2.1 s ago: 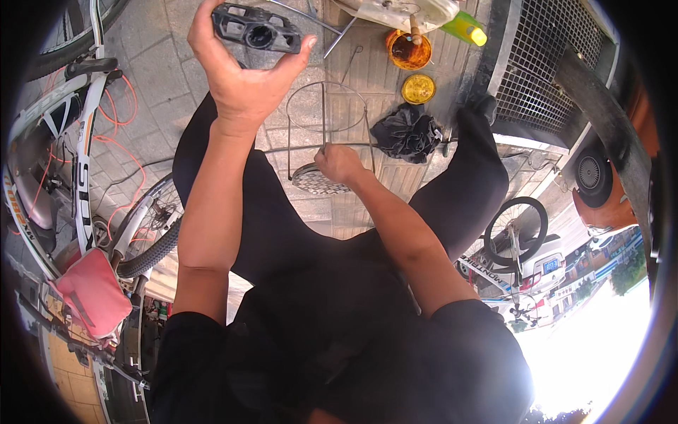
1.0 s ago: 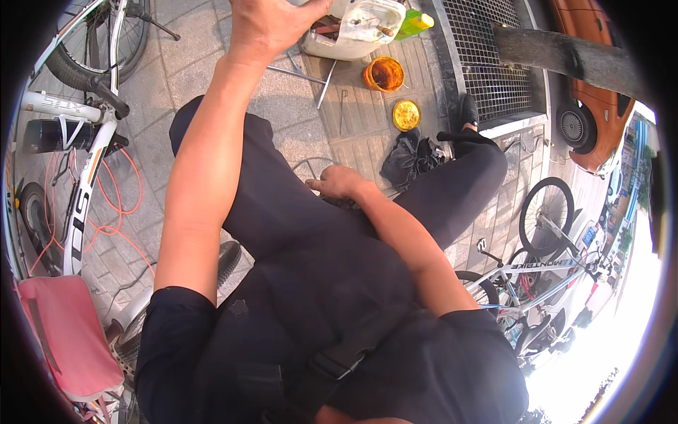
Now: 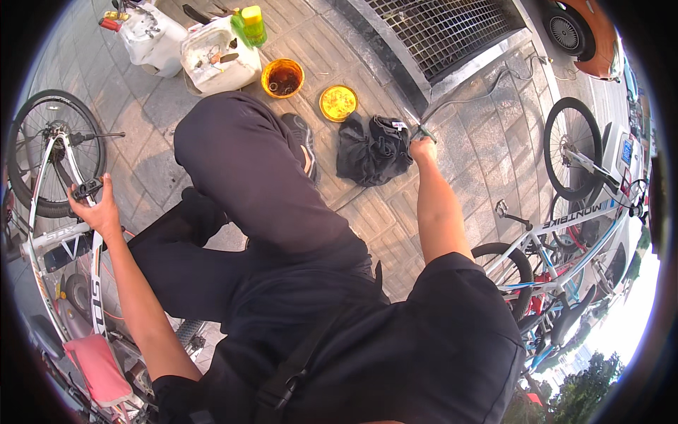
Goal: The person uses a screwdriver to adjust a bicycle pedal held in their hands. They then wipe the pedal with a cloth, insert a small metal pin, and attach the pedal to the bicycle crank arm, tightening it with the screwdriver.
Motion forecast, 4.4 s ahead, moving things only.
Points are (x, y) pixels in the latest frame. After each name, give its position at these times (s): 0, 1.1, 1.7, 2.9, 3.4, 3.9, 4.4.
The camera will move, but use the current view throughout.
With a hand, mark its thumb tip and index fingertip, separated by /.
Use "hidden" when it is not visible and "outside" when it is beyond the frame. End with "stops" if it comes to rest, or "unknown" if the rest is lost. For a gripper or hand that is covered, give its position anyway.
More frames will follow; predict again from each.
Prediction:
black bicycle pedal: (88, 189) (90, 181) hidden (57, 199) (65, 206) (135, 173) (190, 154)
green-handled screwdriver: (423, 130) (407, 119) outside (228, 161) (231, 158) (235, 190) (235, 190)
left hand: (105, 169)/(73, 181) (115, 164)/(71, 176) (78, 205)/(39, 239) (61, 189)/(29, 220) (63, 202)/(32, 230) (60, 206)/(25, 214) (193, 170)/(166, 156)
right hand: (417, 141)/(421, 140) (404, 124)/(409, 113) outside (240, 165)/(240, 162) (245, 168)/(246, 162) (248, 168)/(251, 161) (157, 137)/(157, 126)

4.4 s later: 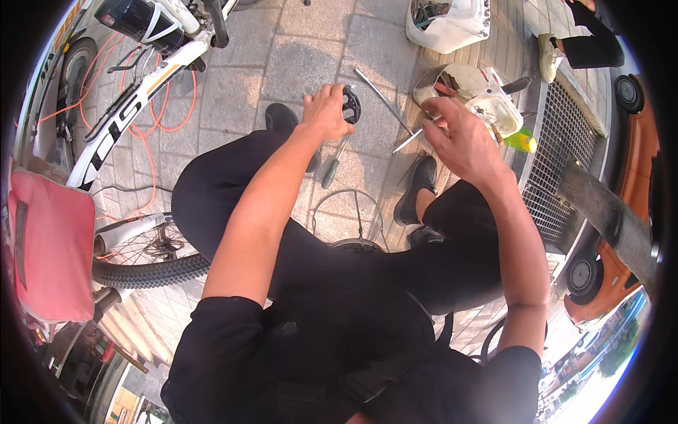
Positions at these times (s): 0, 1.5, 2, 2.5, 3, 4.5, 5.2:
black bicycle pedal: (349, 106) hidden hidden (349, 122) stops
black cloth: hidden (427, 242) (431, 239) (551, 282) outside (268, 10) (290, 14)
left hand: (349, 128)/(338, 84) (338, 117)/(340, 89) (342, 103)/(335, 79) (393, 80)/(382, 43) (495, 197)/(544, 245) (360, 2)/outside (392, 3)/outside
right hand: (431, 124)/(430, 108) (423, 249)/(423, 250) (426, 240)/(425, 243) (573, 320)/(579, 304) outside outside outside

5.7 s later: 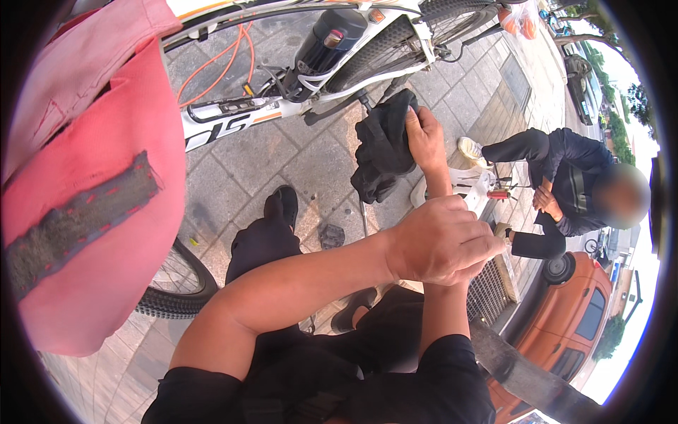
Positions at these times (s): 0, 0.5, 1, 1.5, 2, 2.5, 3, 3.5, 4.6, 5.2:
black cloth: (383, 145) (350, 143) (362, 199) (360, 206) (366, 213) (390, 211) (369, 264) (313, 301) (347, 222) (338, 224)
left hand: (479, 260)/(498, 246) (472, 243)/(490, 230) (473, 261)/(494, 251) (473, 274)/(488, 263) (471, 274)/(483, 259) (396, 274)/(395, 274) (425, 188)/(436, 185) (427, 151)/(444, 151) (332, 129)/(375, 101) (380, 156)/(416, 142)
right hand: (407, 111)/(405, 112) (373, 114)/(380, 119) (394, 175)/(375, 173) (398, 187)/(381, 184) (416, 200)/(399, 200) (432, 206)/(413, 207) (389, 243)/(378, 250) (324, 278)/(327, 283) (318, 202)/(323, 200) (305, 207)/(306, 202)

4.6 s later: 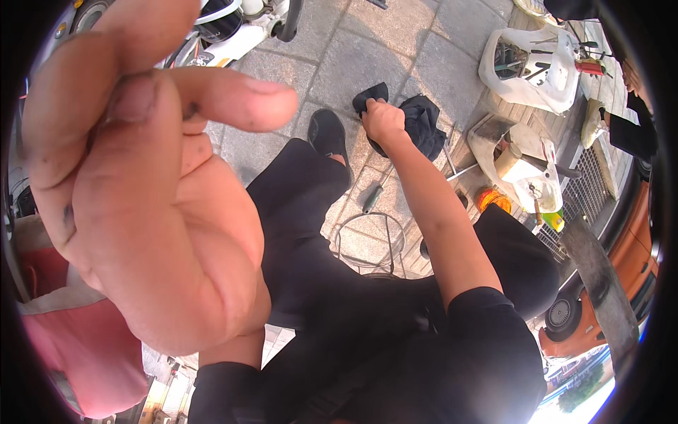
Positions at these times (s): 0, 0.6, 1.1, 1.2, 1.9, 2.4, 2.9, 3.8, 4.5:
black cloth: (408, 125) (402, 128) (406, 127) (403, 126) (403, 115) (416, 118) (518, 219) (544, 261) (518, 287)
left hand: (95, 178)/(82, 66) (172, 151)/(123, 69) (239, 86)/(263, 45) (268, 80)/(291, 40) (477, 202)/(500, 186) (458, 213)/(466, 201) (555, 201)/(548, 170) (576, 246)/(586, 230) (567, 244)/(581, 229)
right hand: (364, 113)/(371, 109) (356, 122)/(356, 116) (358, 122)/(359, 115) (357, 123)/(357, 116) (359, 122)/(368, 117) (439, 129)/(445, 121) (585, 206)/(582, 179) (591, 249)/(591, 218) (592, 268)/(585, 227)

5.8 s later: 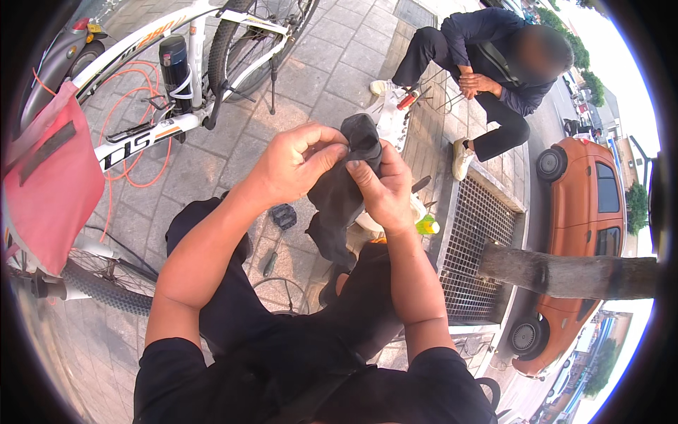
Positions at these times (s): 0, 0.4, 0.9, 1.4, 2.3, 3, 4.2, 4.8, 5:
black cloth: (344, 189) (330, 187) (328, 192) (330, 186) (337, 180) (332, 187) (337, 198) (337, 189) (339, 188)
left hand: (340, 151)/(342, 145) (342, 150)/(345, 151) (352, 153)/(350, 159) (345, 154)/(348, 158) (333, 143)/(340, 149) (338, 155)/(337, 146) (339, 156)/(342, 146) stops
right hand: (350, 163)/(354, 143) (350, 163)/(359, 146) (362, 161)/(364, 150) (356, 161)/(357, 150) (360, 150)/(351, 143) stops

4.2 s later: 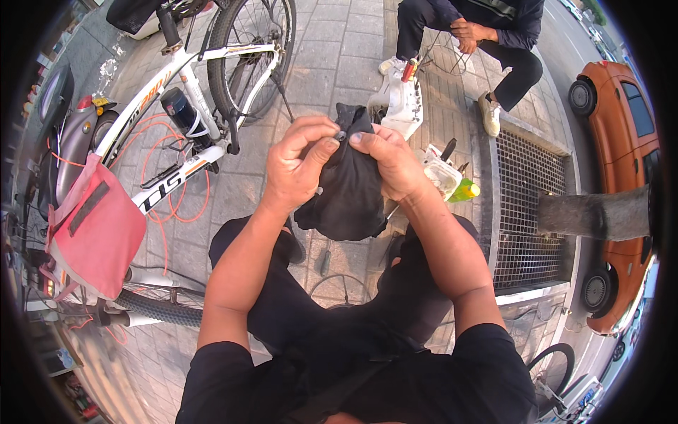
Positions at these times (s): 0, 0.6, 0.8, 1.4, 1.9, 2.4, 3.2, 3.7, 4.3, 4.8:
black cloth: (345, 182) (342, 174) (344, 173) (344, 168) (343, 169) (351, 165) (350, 171) (345, 173) (345, 178) (347, 180)
left hand: (335, 144)/(335, 133) (325, 137)/(334, 136) (327, 137)/(336, 136) (333, 141)/(333, 134) (329, 142)/(330, 136) (334, 145)/(333, 137) (335, 148)/(336, 144) (337, 147)/(339, 142) (342, 150)/(342, 145) (339, 148)/(345, 148)
right hand: (354, 137)/(342, 134) (355, 133)/(345, 127) (356, 134)/(348, 126) (346, 144)/(342, 129) (345, 151)/(341, 135) (348, 149)/(345, 136) (349, 154)/(344, 139) (353, 153)/(347, 136) (356, 147)/(351, 134) (355, 154)/(350, 139)

